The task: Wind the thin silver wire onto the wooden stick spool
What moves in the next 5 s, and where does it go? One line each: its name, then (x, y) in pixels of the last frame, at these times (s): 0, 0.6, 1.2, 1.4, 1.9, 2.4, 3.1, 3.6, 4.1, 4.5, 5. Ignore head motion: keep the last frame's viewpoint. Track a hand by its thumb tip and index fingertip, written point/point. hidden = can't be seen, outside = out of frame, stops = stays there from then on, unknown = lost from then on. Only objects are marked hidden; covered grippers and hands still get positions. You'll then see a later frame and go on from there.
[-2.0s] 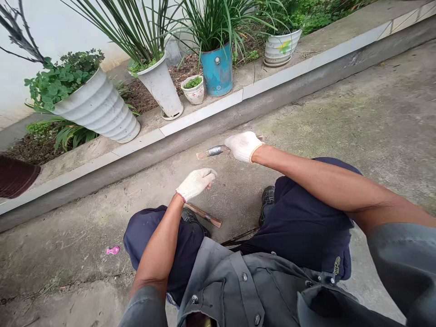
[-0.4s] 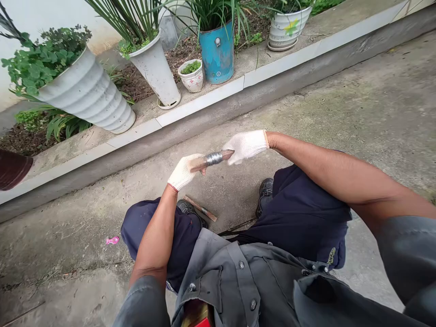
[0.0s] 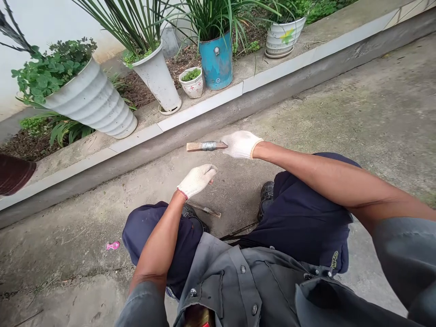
wooden stick spool with silver wire coil: (209, 145) (219, 175) (208, 147) (213, 155) (217, 171) (211, 145) (215, 167) (211, 147) (217, 173) (210, 143) (219, 167)
left hand: (215, 171)/(215, 179) (208, 170)/(206, 177) (217, 174)/(216, 183) (214, 174)/(214, 181) (211, 167)/(208, 176) (215, 170)/(217, 176) (208, 167)/(205, 176) (217, 173)/(216, 181) (205, 166)/(203, 175) (212, 169)/(212, 179) (204, 166)/(202, 176)
right hand: (224, 152)/(226, 149) (239, 168)/(236, 168) (222, 155)/(225, 152) (231, 155)/(229, 153) (234, 169)/(233, 168) (231, 147)/(228, 146) (233, 169)/(232, 168) (232, 150)/(228, 147) (235, 166)/(233, 167) (225, 149)/(226, 146) (237, 158)/(232, 159)

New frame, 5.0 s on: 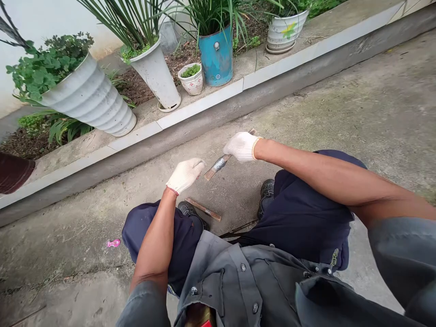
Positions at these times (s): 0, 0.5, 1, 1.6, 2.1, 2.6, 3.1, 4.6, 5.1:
wooden stick spool with silver wire coil: (219, 164) (209, 145) (215, 157) (207, 149) (217, 158) (210, 157) (216, 151) (218, 172) (208, 142)
left hand: (203, 164)/(202, 174) (210, 164)/(211, 173) (211, 168)/(208, 178) (210, 164)/(213, 170) (206, 165)/(206, 172) (211, 161)/(211, 169) (213, 168)/(215, 175) (202, 165)/(198, 175) (216, 171)/(215, 183)
right hand: (237, 156)/(232, 157) (224, 153)/(226, 150) (235, 152)/(231, 152) (222, 157)/(224, 154) (234, 151)/(232, 152) (228, 160)/(229, 158) (232, 147)/(231, 147) (237, 166)/(235, 166) (223, 152)/(226, 150)

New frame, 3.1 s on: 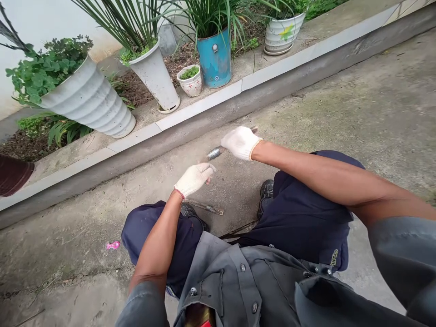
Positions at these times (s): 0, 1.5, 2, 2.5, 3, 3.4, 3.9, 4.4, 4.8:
wooden stick spool with silver wire coil: (215, 153) (217, 173) (207, 143) (217, 174) (208, 138) (215, 158) (206, 152) (214, 150) (215, 172)
left hand: (212, 170)/(214, 176) (201, 166)/(197, 177) (215, 172)/(214, 184) (203, 167)/(202, 175) (214, 170)/(213, 182) (205, 166)/(207, 173) (208, 166)/(208, 178) (212, 170)/(209, 181) (203, 165)/(199, 175)
right hand: (230, 148)/(230, 148) (236, 167)/(234, 168) (222, 153)/(225, 151) (237, 165)/(233, 166) (223, 145)/(225, 143) (236, 152)/(231, 153) (222, 159)/(224, 156) (233, 147)/(230, 146) (234, 167)/(233, 167)

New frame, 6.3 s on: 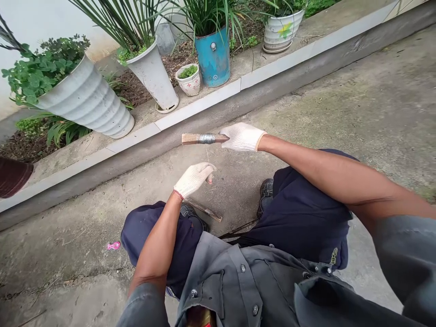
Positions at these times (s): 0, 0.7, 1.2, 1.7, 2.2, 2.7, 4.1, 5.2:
wooden stick spool with silver wire coil: (207, 138) (214, 163) (216, 169) (219, 176) (211, 140) (217, 172) (208, 136) (214, 144)
left hand: (213, 168)/(214, 178) (206, 167)/(205, 175) (212, 174)/(209, 184) (202, 164)/(201, 174) (211, 171)/(210, 181) (203, 169)/(202, 176) (213, 171)/(210, 184) (210, 169)/(209, 180)
right hand: (223, 146)/(225, 143) (231, 164)/(231, 161) unknown

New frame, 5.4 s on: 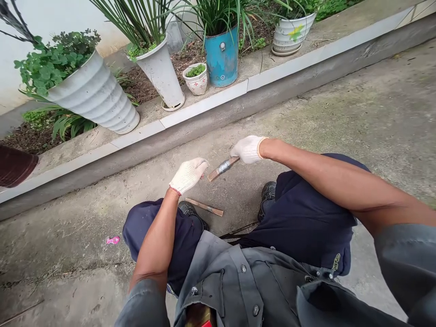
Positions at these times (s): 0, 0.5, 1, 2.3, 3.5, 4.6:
wooden stick spool with silver wire coil: (224, 167) (211, 141) (222, 169) (222, 169) (213, 149) (212, 143)
right hand: (246, 162)/(240, 163) (226, 151)/(229, 147) (243, 162)/(239, 164) (241, 169)/(241, 167) (229, 156)/(230, 154) (229, 150)/(228, 148)

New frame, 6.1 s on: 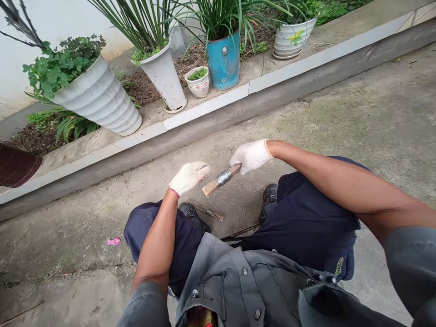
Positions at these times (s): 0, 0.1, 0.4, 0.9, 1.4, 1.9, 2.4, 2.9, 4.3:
wooden stick spool with silver wire coil: (224, 177) (221, 172) (213, 137) (225, 177) (215, 143) (223, 174) (212, 146) (220, 181) (221, 173)
flat narrow wooden stick: (206, 210) (206, 210) (207, 209) (205, 212) (205, 211) (203, 213) (201, 218) (201, 220) (204, 212)
right hand: (244, 173)/(242, 172) (240, 172)/(239, 170) (228, 148)/(230, 145) (245, 172)/(243, 172) (233, 147)/(232, 146) (242, 173)/(242, 171) (228, 153)/(228, 151) (240, 178)/(239, 177) (238, 178)/(240, 174)

